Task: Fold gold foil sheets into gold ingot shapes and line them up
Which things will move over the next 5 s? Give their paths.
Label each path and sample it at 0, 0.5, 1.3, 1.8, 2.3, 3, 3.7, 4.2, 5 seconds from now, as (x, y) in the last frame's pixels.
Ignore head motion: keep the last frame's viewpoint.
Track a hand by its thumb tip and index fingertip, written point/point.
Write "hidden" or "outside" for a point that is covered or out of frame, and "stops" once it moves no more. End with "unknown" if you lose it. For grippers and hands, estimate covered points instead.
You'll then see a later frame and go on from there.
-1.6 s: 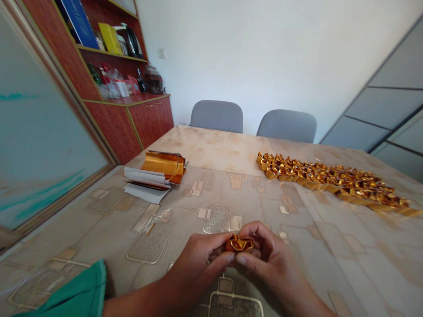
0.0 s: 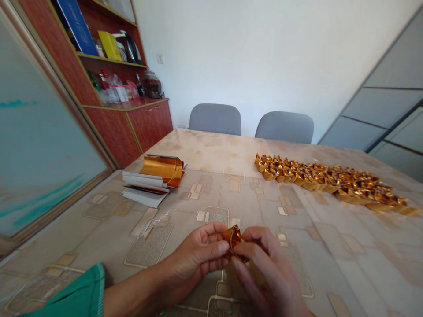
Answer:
folded gold foil ingot: (235, 240) (235, 244) (237, 252) (237, 249) (239, 242) (240, 236) (274, 203) (339, 201) (338, 192)
left hand: (233, 247)/(229, 236) (233, 250)/(233, 240) (232, 253)/(230, 236) (232, 255)/(227, 238) (230, 246)/(229, 233) (230, 246)/(225, 234) (224, 234)/(226, 229) stops
right hand: (244, 255)/(233, 256) (237, 257)/(231, 253) (235, 262)/(237, 246) (230, 257)/(234, 251) (240, 256)/(237, 244) (243, 246)/(238, 236) (279, 211)/(276, 207) (337, 208)/(336, 209) (332, 193)/(333, 192)

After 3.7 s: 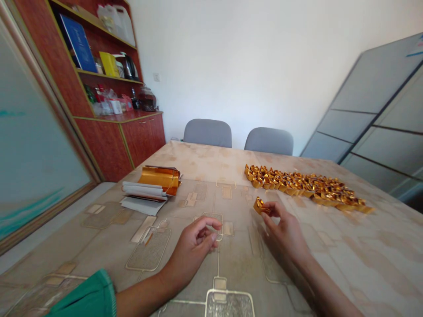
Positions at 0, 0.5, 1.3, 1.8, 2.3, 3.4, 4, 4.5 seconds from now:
folded gold foil ingot: (260, 206) (313, 203) (313, 196) hidden hidden hidden hidden hidden
gold foil sheet: hidden hidden hidden hidden (154, 175) (235, 233) (230, 257) (229, 238)
right hand: (265, 213)/(263, 209) (312, 209)/(312, 210) (308, 196)/(309, 196) (264, 213)/(260, 212) (261, 217)/(257, 217) (252, 232)/(254, 231) (255, 272)/(239, 264) (245, 231)/(247, 247)

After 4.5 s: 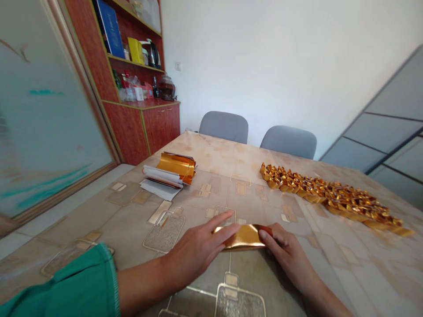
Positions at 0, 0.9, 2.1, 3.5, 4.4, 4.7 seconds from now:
left hand: (221, 242)/(237, 231) (223, 256)/(232, 248) (224, 263)/(242, 253) (215, 273)/(227, 257) (220, 247)/(216, 251) (220, 247)/(217, 251)
right hand: (261, 232)/(261, 248) (257, 231)/(263, 246) (259, 230)/(258, 221) (246, 266)/(242, 244) (255, 251)/(259, 258) (233, 245)/(235, 255)

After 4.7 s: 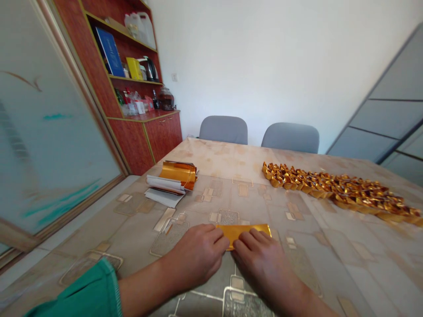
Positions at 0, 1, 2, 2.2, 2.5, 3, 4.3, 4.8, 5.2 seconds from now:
gold foil sheet: (241, 234) (240, 234) (236, 235) (234, 236) (231, 236) (236, 232) (260, 224) (252, 267) (248, 229)
left hand: (224, 250)/(221, 254) (219, 239)/(220, 241) (223, 234)/(217, 230) (222, 233)/(216, 229) (222, 232)/(218, 225) (232, 246)/(231, 247) (216, 210)/(219, 213) (234, 226)/(230, 226) (233, 231)/(241, 222)
right hand: (237, 248)/(240, 257) (237, 247)/(236, 255) (239, 239)/(239, 248) (240, 239)/(238, 245) (239, 239)/(235, 241) (239, 237)/(236, 238) (266, 220)/(268, 232) (248, 233)/(250, 246) (256, 237)/(256, 253)

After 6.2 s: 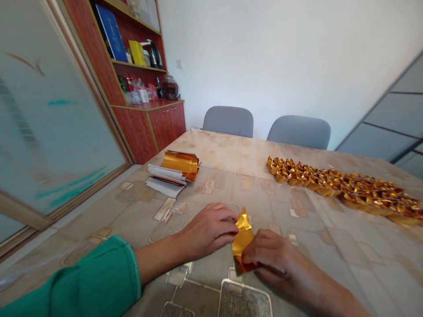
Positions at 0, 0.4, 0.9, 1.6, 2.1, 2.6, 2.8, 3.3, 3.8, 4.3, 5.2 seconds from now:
gold foil sheet: (243, 240) (238, 254) (240, 254) (232, 254) (233, 246) (233, 251) (236, 250) (237, 255) (241, 250) stops
left hand: (237, 238)/(240, 235) (236, 237)/(239, 239) (232, 288)/(229, 275) (223, 283)/(217, 284) outside/(242, 276) outside/(237, 282) outside/(238, 282) (236, 278)/(240, 250) (234, 277)/(239, 247) (233, 278)/(242, 247) (228, 273)/(242, 238)
right hand: (248, 268)/(240, 276) (249, 255)/(239, 254) (245, 259)/(240, 261) (243, 255)/(246, 263) (241, 254)/(244, 262) (238, 258)/(243, 255) (240, 261)/(244, 253) (241, 261)/(237, 241) (247, 253)/(246, 226) (238, 255)/(242, 246) (242, 255)/(237, 237)

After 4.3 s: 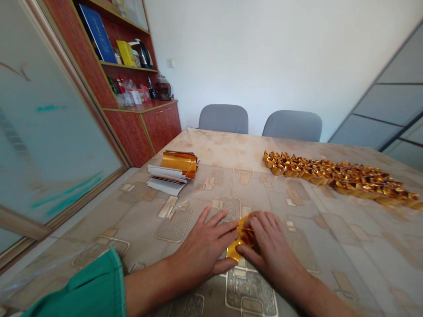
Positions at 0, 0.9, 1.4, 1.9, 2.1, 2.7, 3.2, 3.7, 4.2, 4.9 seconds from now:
left hand: (238, 264)/(244, 236) (232, 261)/(244, 228) (233, 257)/(246, 226) (239, 236)/(235, 241) (236, 243)/(233, 247) (224, 256)/(231, 255) (225, 259)/(232, 254) (227, 258)/(237, 248) (227, 258)/(238, 248) (223, 261)/(237, 247)
right hand: (240, 244)/(244, 235) (244, 243)/(239, 227) (253, 228)/(248, 230) (257, 239)/(257, 249) (252, 243)/(252, 253) (246, 244)/(244, 249) (241, 231)/(241, 235) (241, 231)/(242, 232) (241, 230)/(243, 228) (241, 223)/(244, 225)

